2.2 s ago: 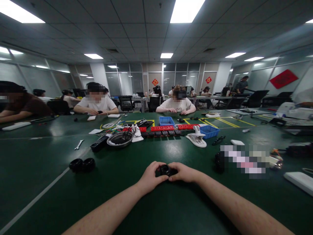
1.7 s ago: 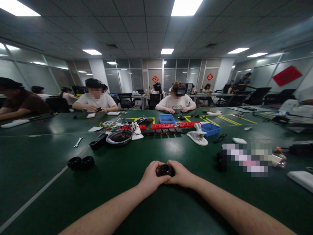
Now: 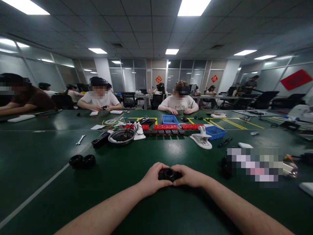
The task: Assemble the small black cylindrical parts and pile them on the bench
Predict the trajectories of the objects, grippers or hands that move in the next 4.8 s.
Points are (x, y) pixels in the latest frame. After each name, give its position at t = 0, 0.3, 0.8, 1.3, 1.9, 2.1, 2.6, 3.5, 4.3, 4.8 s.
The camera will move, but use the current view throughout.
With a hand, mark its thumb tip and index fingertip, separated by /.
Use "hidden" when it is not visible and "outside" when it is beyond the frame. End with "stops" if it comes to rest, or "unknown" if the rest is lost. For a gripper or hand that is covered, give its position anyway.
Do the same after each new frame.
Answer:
left hand: (171, 184)/(170, 171) (173, 185)/(170, 173) (171, 180)/(168, 171) (171, 179)/(171, 167) (171, 180)/(167, 169) (170, 178)/(166, 169) (169, 180)/(170, 167) (169, 179)/(171, 167) (170, 177)/(168, 168) (170, 181)/(171, 169)
right hand: (175, 186)/(169, 178) (174, 188)/(170, 178) (167, 189)/(168, 171) (174, 183)/(167, 173) (167, 184)/(171, 175) (164, 183)/(170, 174) (172, 184)/(168, 176) (172, 186)/(168, 176) (165, 181)/(171, 173) (175, 184)/(169, 177)

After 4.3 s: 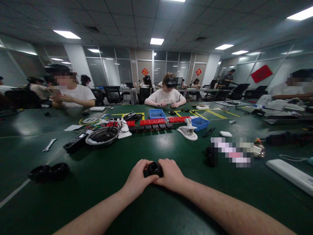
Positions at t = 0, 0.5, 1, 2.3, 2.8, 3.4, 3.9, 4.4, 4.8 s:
black threaded cylindrical body: (150, 170) (152, 172) (152, 172) (152, 172) (152, 172) (150, 172) (149, 173) (152, 173) (144, 174)
black ring nut: (155, 168) (156, 170) (155, 171) (155, 170) (157, 170) (154, 168) (152, 170) (159, 156) (162, 160)
left hand: (157, 175)/(154, 166) (157, 179)/(158, 166) (158, 179)/(154, 170) (156, 176)/(156, 166) (158, 180)/(158, 167) (156, 178)/(152, 168) (158, 183)/(152, 163) (158, 181)/(154, 171) (148, 181)/(144, 171)
right hand: (152, 180)/(159, 170) (162, 181)/(156, 175) (156, 185)/(160, 173) (154, 187)/(153, 167) (161, 183)/(156, 174) (151, 183)/(158, 174) (157, 171)/(159, 161) (159, 161)/(157, 149) (162, 163)/(164, 158)

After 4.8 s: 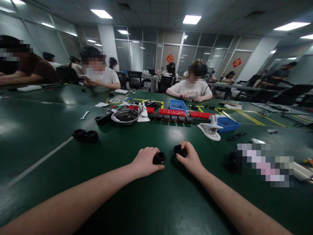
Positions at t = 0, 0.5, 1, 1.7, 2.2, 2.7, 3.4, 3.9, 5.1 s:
black threaded cylindrical body: (159, 159) (74, 155) (72, 145) stops
black ring nut: (179, 151) (177, 155) (176, 156) (168, 156) (63, 158) (53, 141) (65, 141) (67, 143) (71, 141)
black cylindrical part with ring nut: (233, 159) (233, 159) (233, 159) (233, 159) (233, 159) (233, 159) (233, 159) (233, 159) (175, 165)
left hand: (163, 166)/(159, 156) (80, 158)/(73, 154) (72, 153)/(56, 143) (172, 165)/(173, 154) (68, 164)/(70, 151) (60, 142)/(56, 134) (71, 146)/(66, 138) (82, 145)/(74, 136) (174, 176)/(171, 156)
right hand: (178, 154)/(182, 150) (174, 160)/(174, 149) (172, 162)/(173, 144) (180, 151)/(181, 140) (176, 153)/(175, 146) (175, 154)/(174, 150) (174, 155)/(172, 152) (179, 154)/(176, 149) (180, 173)/(173, 153)

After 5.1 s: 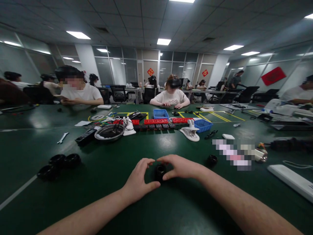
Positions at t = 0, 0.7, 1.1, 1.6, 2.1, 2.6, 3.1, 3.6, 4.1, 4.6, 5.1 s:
left hand: (159, 182)/(156, 163) (162, 182)/(161, 168) (159, 176)/(157, 163) (158, 178)/(159, 163) (160, 179)/(158, 168) (160, 176)/(160, 166) (160, 178)/(161, 167) (159, 176)/(158, 166) (159, 177)/(161, 165) (159, 178)/(158, 167) (159, 176)/(160, 165)
right hand: (165, 178)/(157, 160) (162, 185)/(162, 173) (154, 181)/(160, 169) (161, 181)/(157, 170) (159, 184)/(162, 172) (161, 183)/(157, 170) (163, 182)/(160, 172) (156, 184)/(159, 169) (162, 181)/(157, 172) (159, 184)/(162, 171) (159, 184)/(156, 169)

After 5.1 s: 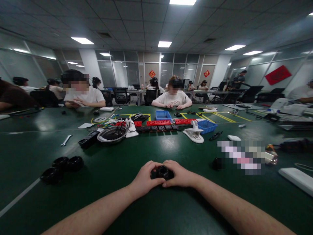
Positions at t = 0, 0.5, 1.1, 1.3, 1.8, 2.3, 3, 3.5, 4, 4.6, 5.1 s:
right hand: (164, 188)/(160, 172) (166, 186)/(164, 175) (161, 189)/(160, 170) (166, 184)/(161, 174) (165, 187)/(166, 175) (163, 189)/(161, 171) (165, 188)/(165, 175) (166, 189)/(161, 174) (170, 186)/(163, 177) (163, 189)/(162, 170) (169, 185)/(165, 176)

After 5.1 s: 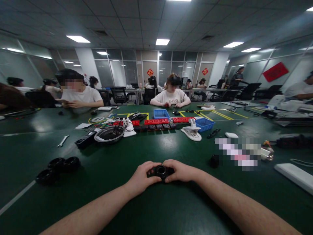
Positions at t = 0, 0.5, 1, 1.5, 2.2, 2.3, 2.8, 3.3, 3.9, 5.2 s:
right hand: (166, 184)/(162, 174) (160, 183)/(165, 173) (166, 186)/(159, 172) (167, 183)/(162, 173) (159, 183)/(160, 166) (163, 183)/(159, 167) (167, 183)/(160, 171) (162, 184)/(165, 172) (167, 185)/(159, 174) (164, 185)/(158, 173)

